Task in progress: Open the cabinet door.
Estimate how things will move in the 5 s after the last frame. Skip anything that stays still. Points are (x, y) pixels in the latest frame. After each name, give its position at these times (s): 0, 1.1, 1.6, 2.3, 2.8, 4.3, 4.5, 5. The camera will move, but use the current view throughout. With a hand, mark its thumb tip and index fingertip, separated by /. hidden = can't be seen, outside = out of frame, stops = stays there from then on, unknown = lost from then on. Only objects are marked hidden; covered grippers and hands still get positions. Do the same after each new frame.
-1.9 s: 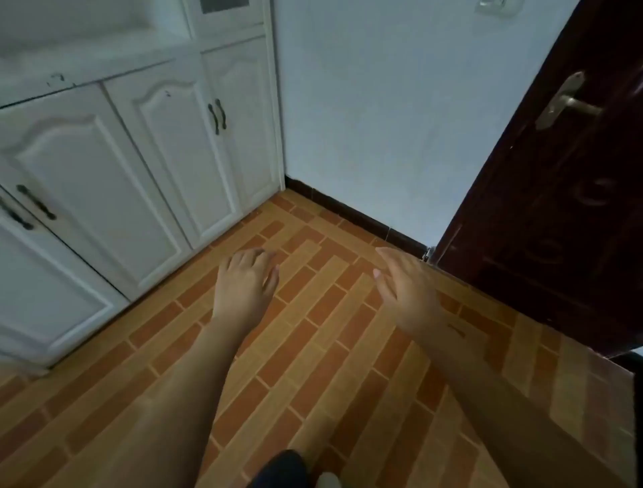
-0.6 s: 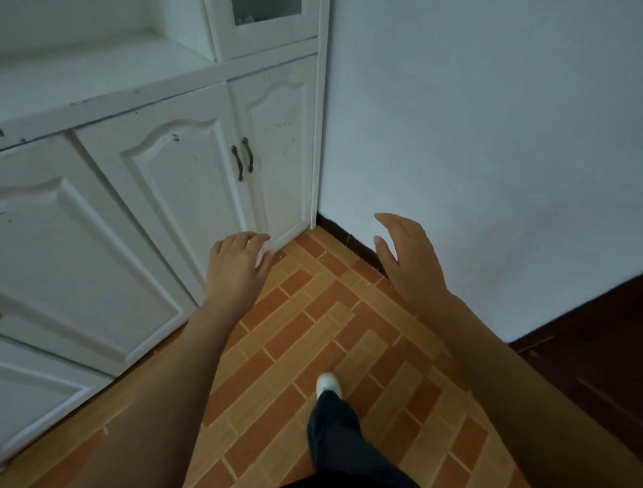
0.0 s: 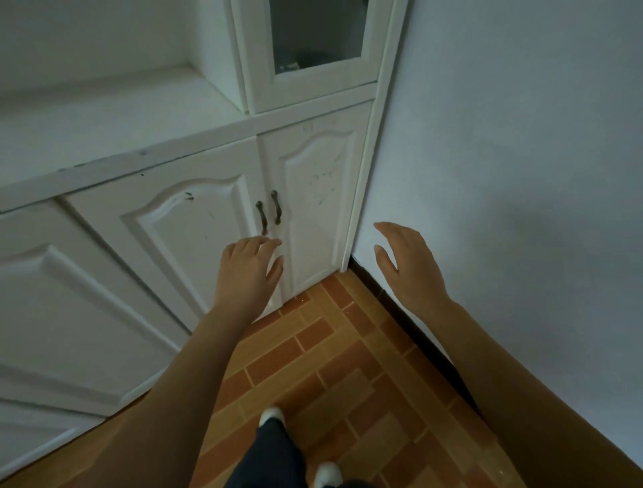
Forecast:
white-framed glass cabinet door with stickers: (316, 42) (316, 42) (316, 42) (316, 42) outside outside outside outside
left hand: (277, 258)/(275, 243) (263, 149)/(262, 147) (217, 54)/(210, 34) (211, 4)/outside (224, 14)/outside (227, 16)/outside (230, 12)/outside (291, 29)/outside
right hand: (376, 246)/(376, 225) (306, 139)/(307, 125) (284, 37)/(284, 15) outside outside outside outside outside

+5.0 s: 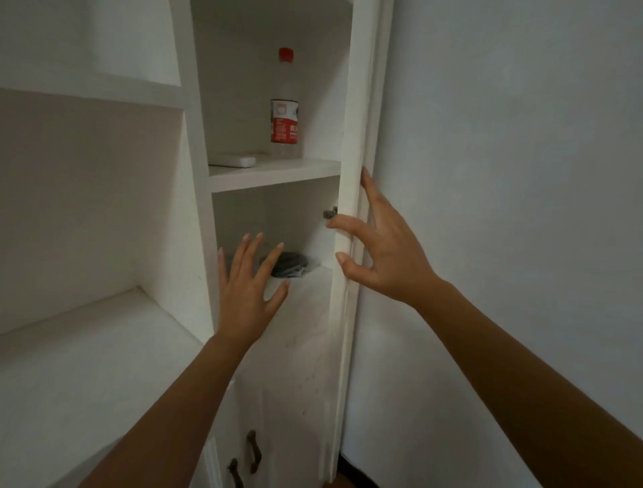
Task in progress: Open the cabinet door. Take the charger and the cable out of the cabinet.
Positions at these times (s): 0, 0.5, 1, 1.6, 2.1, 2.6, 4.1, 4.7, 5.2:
white-framed glass cabinet door with stickers: (359, 151) (411, 162) (437, 162) (437, 161) (395, 219) stops
left hand: (286, 277)/(279, 242) (385, 295)/(385, 253) (427, 290)/(428, 245) (444, 280)/(453, 238) (437, 273)/(450, 236) (330, 280)/(329, 257) (270, 309)/(259, 297) (263, 287)/(231, 271) (256, 293)/(227, 282)
right hand: (331, 250)/(327, 218) (429, 253)/(436, 230) (505, 245)/(514, 216) (528, 250)/(543, 206) (519, 241)/(536, 207) (394, 248)/(389, 226) (307, 290)/(299, 277) (302, 280)/(294, 269) (306, 290)/(296, 280)

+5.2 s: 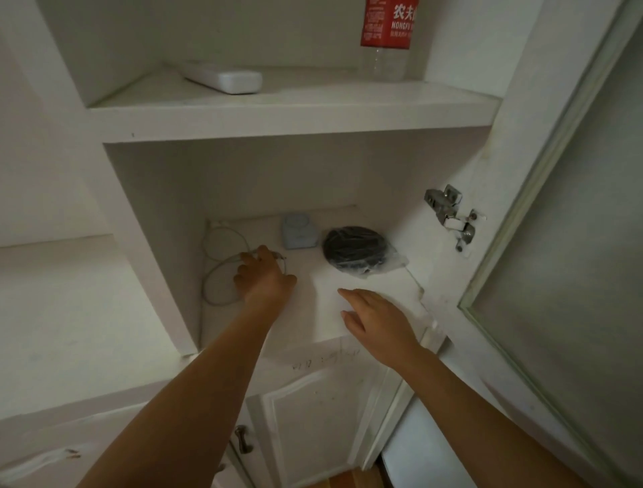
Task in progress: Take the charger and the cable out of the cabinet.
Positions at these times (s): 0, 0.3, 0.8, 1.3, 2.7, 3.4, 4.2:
white charger with white cord: (273, 265) (277, 264) (274, 251) (274, 259) (292, 283) (274, 294) (269, 346)
coiled black cable in clear plastic bag: (357, 250) (357, 250) (357, 250) (350, 246) (360, 307) (357, 300) (361, 327)
left hand: (290, 279)/(261, 253) (286, 280)/(265, 256) (285, 273)/(268, 242) (283, 282)/(272, 255) (302, 305)/(286, 273) (285, 316)/(272, 280) (290, 377)/(276, 325)
right hand: (343, 309)/(341, 285) (345, 309)/(342, 285) (344, 305)/(338, 283) (337, 263)/(358, 231) (357, 331)/(354, 299) (382, 354)/(368, 310) (408, 381)/(404, 340)

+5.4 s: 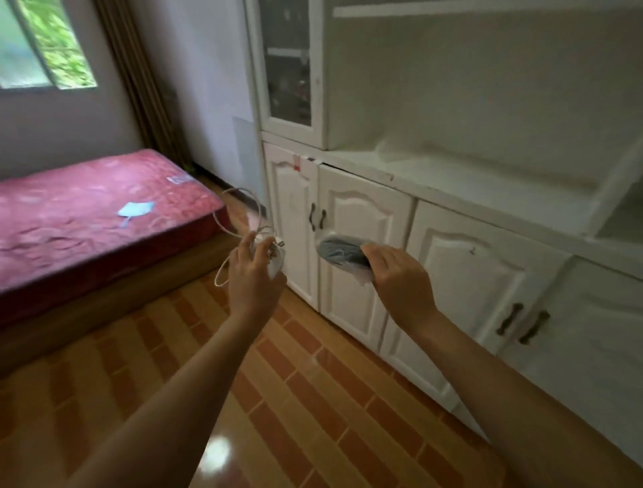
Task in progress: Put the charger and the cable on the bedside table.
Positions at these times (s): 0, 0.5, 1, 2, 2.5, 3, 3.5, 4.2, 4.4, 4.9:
white charger with white cord: (269, 255) (28, 354) outside outside outside outside outside outside outside outside
coiled black cable in clear plastic bag: (346, 253) (132, 298) outside outside outside outside outside outside outside outside
left hand: (282, 273)/(272, 241) (61, 365)/(26, 332) outside outside outside outside outside outside outside outside
right hand: (373, 272)/(371, 248) (172, 300)/(157, 279) (44, 370)/(21, 353) outside outside outside outside outside outside outside

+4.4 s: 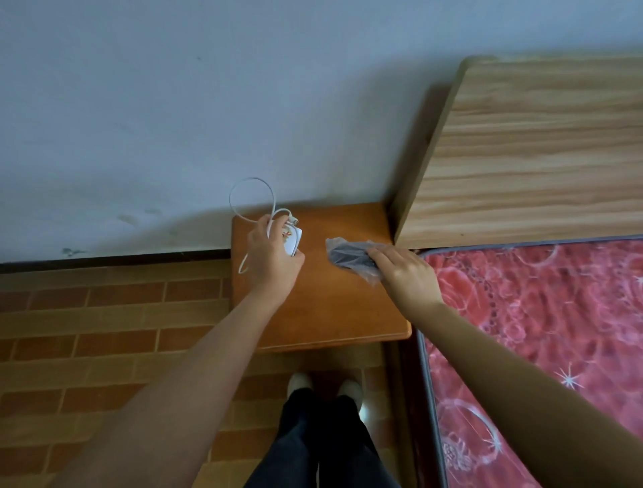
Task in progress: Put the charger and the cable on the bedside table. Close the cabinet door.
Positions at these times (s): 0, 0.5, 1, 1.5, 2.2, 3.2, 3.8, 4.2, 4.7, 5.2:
white charger with white cord: (288, 237) (302, 245) (309, 246) (311, 257) (310, 257) (303, 262) (303, 262) hidden hidden hidden
left hand: (298, 250)/(287, 216) (309, 255)/(300, 229) (315, 256)/(308, 232) (318, 266)/(308, 243) (320, 264)/(304, 241) (240, 209)/(226, 186) outside outside unknown
right hand: (383, 270)/(375, 252) (366, 257)/(361, 246) (366, 261)/(359, 248) (365, 278)/(355, 256) (363, 292)/(355, 265) (323, 198)/(321, 170) (30, 294)/(9, 246) outside unknown

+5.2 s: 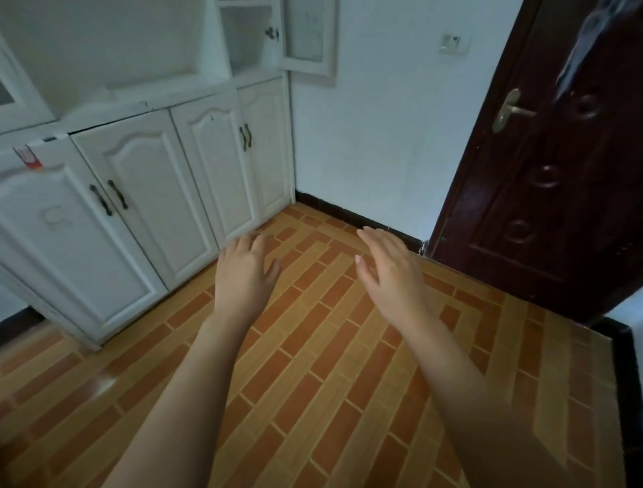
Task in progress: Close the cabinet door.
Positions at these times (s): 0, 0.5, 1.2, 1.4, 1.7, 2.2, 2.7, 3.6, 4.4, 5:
white-framed glass cabinet door with stickers: (305, 30) (305, 30) (305, 30) (305, 30) (305, 30) (305, 30) (305, 30) (305, 30) (305, 30) outside
left hand: (277, 257)/(268, 235) (307, 238)/(298, 222) (282, 142)/(278, 131) (285, 133)/(282, 124) (295, 117)/(291, 109) (297, 106)/(294, 99) (280, 87)/(277, 81) (284, 61)/(282, 52) (312, 63)/(310, 44) (310, 65)/(309, 46)
right hand: (357, 255)/(359, 227) (376, 232)/(375, 211) (335, 137)/(335, 128) (333, 128)/(333, 121) (336, 113)/(336, 108) (335, 103)/(334, 99) (312, 84)/(312, 82) (318, 50)/(319, 44) (334, 35)/(336, 23) (332, 30)/(331, 22)

